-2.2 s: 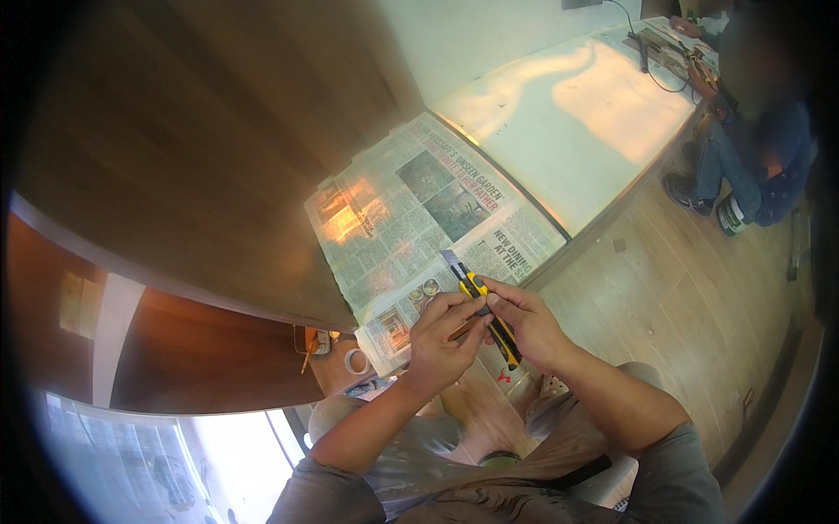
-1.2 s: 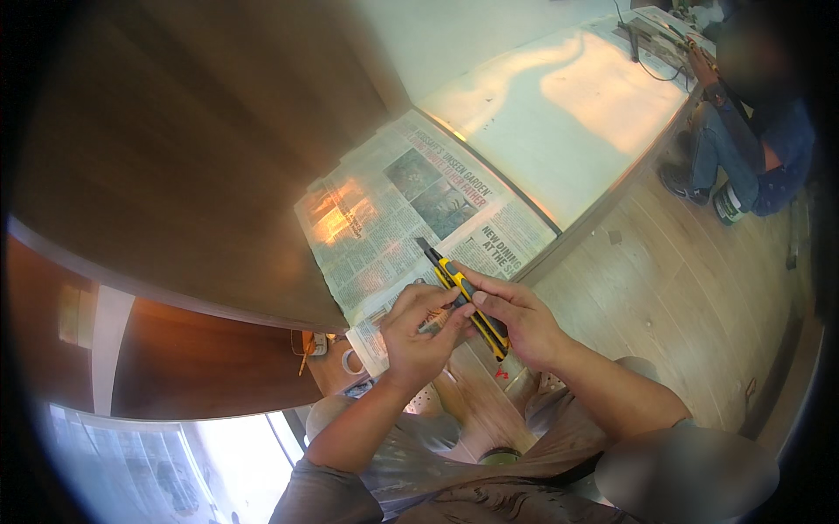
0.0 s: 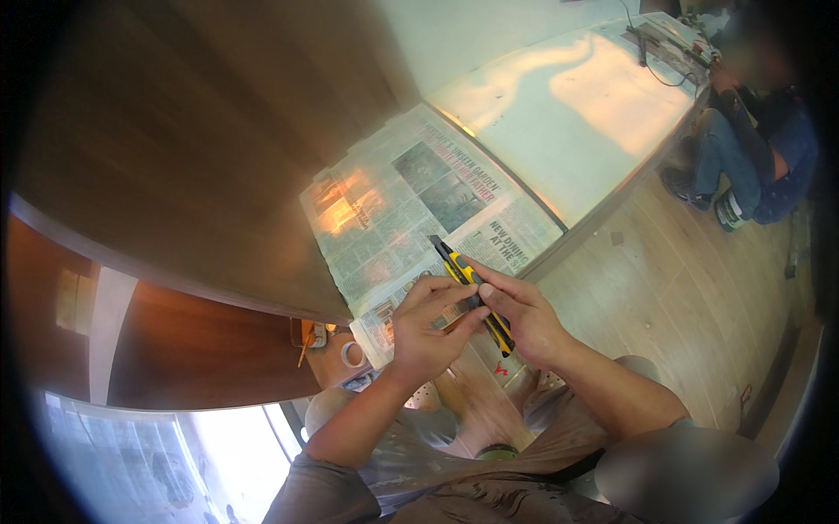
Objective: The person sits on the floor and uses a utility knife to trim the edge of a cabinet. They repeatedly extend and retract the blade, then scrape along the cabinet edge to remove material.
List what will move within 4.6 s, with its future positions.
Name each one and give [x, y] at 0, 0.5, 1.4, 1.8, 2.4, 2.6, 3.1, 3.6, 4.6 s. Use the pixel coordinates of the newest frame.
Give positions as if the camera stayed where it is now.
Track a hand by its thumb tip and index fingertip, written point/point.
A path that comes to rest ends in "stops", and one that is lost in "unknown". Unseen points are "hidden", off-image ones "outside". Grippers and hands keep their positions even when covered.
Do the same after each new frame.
yellow and black utility knife: [475, 295] [474, 291] [470, 291] [470, 292] [469, 286] [473, 284] [477, 281] [605, 194] [634, 235]
small thin dark tool: [458, 317] [459, 308] [460, 301] [463, 302] [459, 297] [464, 296] [452, 325] hidden hidden
left hand: [477, 311]/[472, 285] [475, 311]/[469, 287] [472, 313]/[462, 292] [473, 312]/[463, 291] [470, 308]/[457, 292] [472, 307]/[462, 291] [471, 307]/[468, 292] [327, 364]/[321, 359] [408, 376]/[398, 359]
right hand: [481, 288]/[461, 263] [480, 286]/[460, 257] [479, 290]/[455, 263] [478, 289]/[456, 261] [478, 292]/[458, 258] [480, 290]/[462, 257] [476, 289]/[459, 254] [618, 198]/[607, 179] [619, 188]/[621, 199]

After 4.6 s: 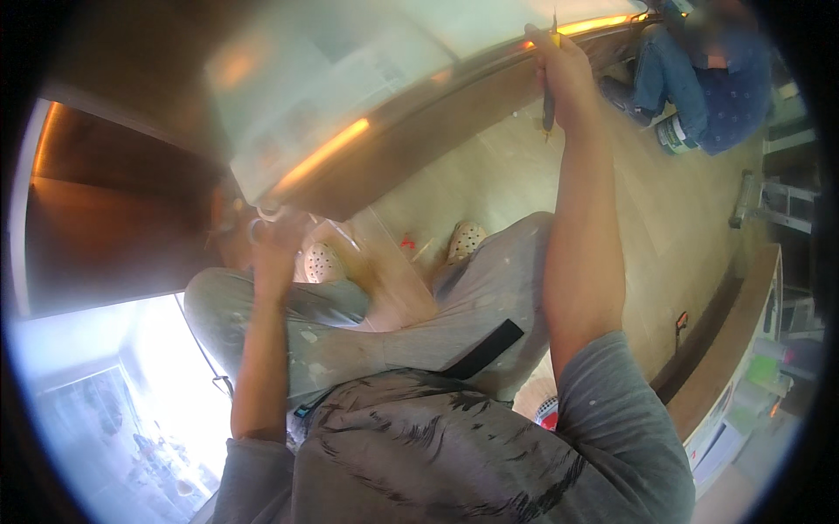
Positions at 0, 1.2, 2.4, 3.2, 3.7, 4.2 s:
yellow and black utility knife: [549, 81] [504, 116] [511, 114] [522, 125] [572, 148] [582, 88]
white drawer with wooden front: [439, 132] [465, 121] [441, 127] [451, 139] [479, 175] [466, 185]
left hand: [301, 231]/[293, 215] [298, 204]/[296, 206] [304, 206]/[303, 204] [317, 223]/[317, 228] [350, 260]/[345, 268] [363, 276]/[347, 273]
right hand: [531, 32]/[534, 45] [511, 71]/[503, 89] [509, 82]/[513, 90] [518, 91]/[520, 99] [577, 108]/[575, 123] [592, 35]/[589, 44]

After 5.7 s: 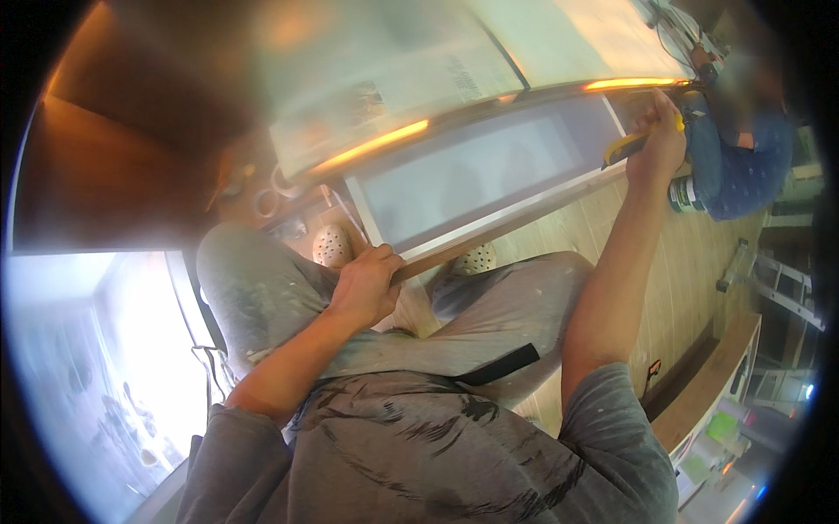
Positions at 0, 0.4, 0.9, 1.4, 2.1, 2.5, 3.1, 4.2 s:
yellow and black utility knife: [637, 141] [639, 143] [632, 138] [626, 135] [622, 131] [622, 132] [633, 158] [640, 222]
white drawer with wooden front: [531, 211] [506, 227] [499, 231] [500, 233] [499, 232] [512, 229] [540, 195] [540, 195]
left hand: [396, 288]/[401, 267] [399, 285]/[406, 269] [400, 285]/[408, 272] [401, 290]/[410, 273] [415, 293]/[420, 277] [419, 300]/[420, 280] [414, 236]/[404, 241] [444, 266]/[441, 268]
right hand: [657, 94]/[657, 98] [656, 96]/[652, 94] [646, 90]/[643, 87] [638, 84]/[641, 87] [631, 80]/[631, 77] [631, 80]/[632, 84] [637, 107]/[630, 113] [647, 192]/[646, 198]

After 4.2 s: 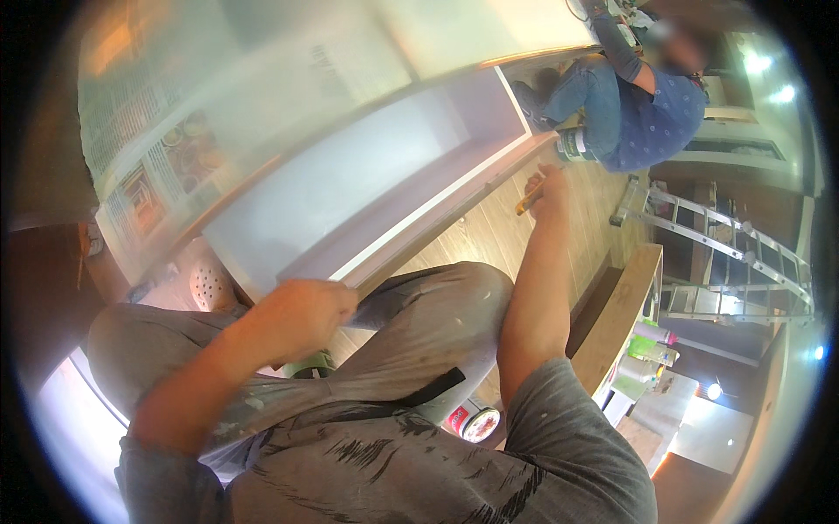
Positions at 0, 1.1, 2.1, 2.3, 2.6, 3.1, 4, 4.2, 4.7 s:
yellow and black utility knife: [535, 194] [520, 193] [501, 166] [499, 163] [492, 161] [474, 150] [442, 132] [440, 132] [446, 139]
white drawer with wooden front: [439, 217] [439, 217] [427, 213] [419, 208] [419, 204] [408, 189] [383, 149] [377, 142] [373, 138]
small thin dark tool: hidden hidden [283, 288] [281, 282] [292, 261] hidden hidden hidden hidden
left hand: [339, 314]/[336, 314] [342, 375]/[349, 372] [315, 313]/[311, 294] [309, 309]/[312, 268] [305, 300]/[312, 247] [278, 264]/[291, 220] [248, 216]/[256, 189] [243, 206]/[251, 181] [245, 199]/[250, 177]
right hand: [542, 163]/[540, 169] [530, 163]/[525, 165] [511, 131]/[503, 128] [508, 127]/[502, 124] [503, 127]/[497, 123] [479, 107]/[472, 106] [443, 98]/[439, 98] [444, 98]/[440, 99] [448, 102]/[447, 102]

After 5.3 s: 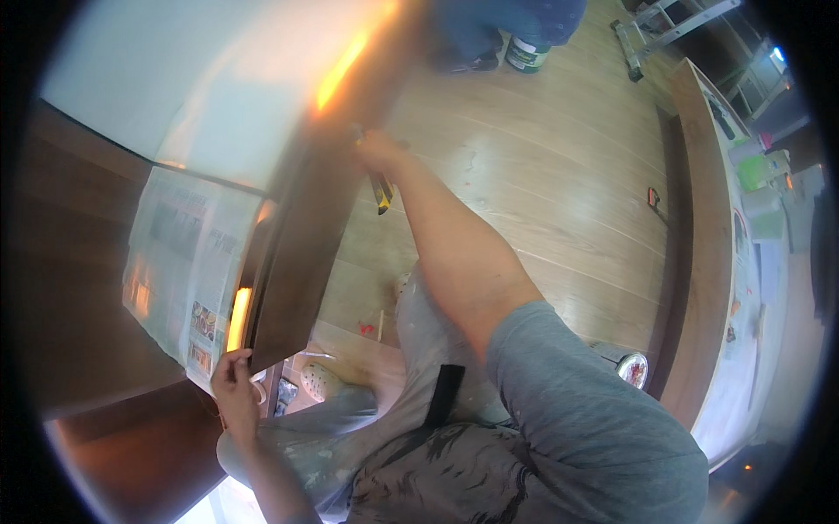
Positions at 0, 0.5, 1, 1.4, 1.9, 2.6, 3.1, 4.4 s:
yellow and black utility knife: [375, 179] [375, 194] [373, 199] [393, 179] [337, 216] [340, 179] [329, 198] [321, 212]
left hand: [240, 362]/[245, 359] [226, 443]/[223, 441] [221, 450]/[223, 464] [222, 478]/[226, 491] [244, 519]/[253, 516] [246, 520]/[254, 517] [249, 521]/[257, 517] outside/[261, 518]
right hand: [352, 154]/[354, 151] [333, 183]/[339, 182] [328, 199]/[336, 198] [358, 163]/[361, 162] [324, 217]/[331, 202] [326, 173]/[337, 161] [327, 175]/[329, 170] [315, 180]/[316, 177]

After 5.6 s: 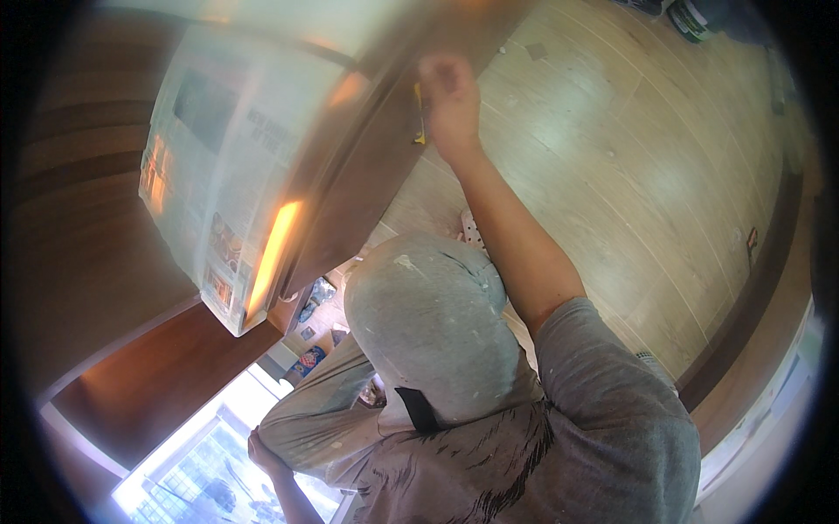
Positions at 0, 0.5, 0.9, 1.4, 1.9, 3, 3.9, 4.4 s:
yellow and black utility knife: [419, 111] [419, 112] [420, 114] [420, 113] [441, 136] [608, 130] [387, 262] [395, 273]
left hand: [252, 433]/[262, 424] [253, 433]/[263, 423] [253, 433]/[262, 424] [252, 431]/[261, 423] [248, 429]/[255, 420] outside unknown
right hand: [421, 67]/[424, 64] [422, 65]/[425, 63] [419, 68]/[422, 66] [421, 65]/[425, 63] [447, 90]/[447, 87] [629, 120]/[633, 82] [389, 267]/[386, 261] [397, 271]/[407, 268]

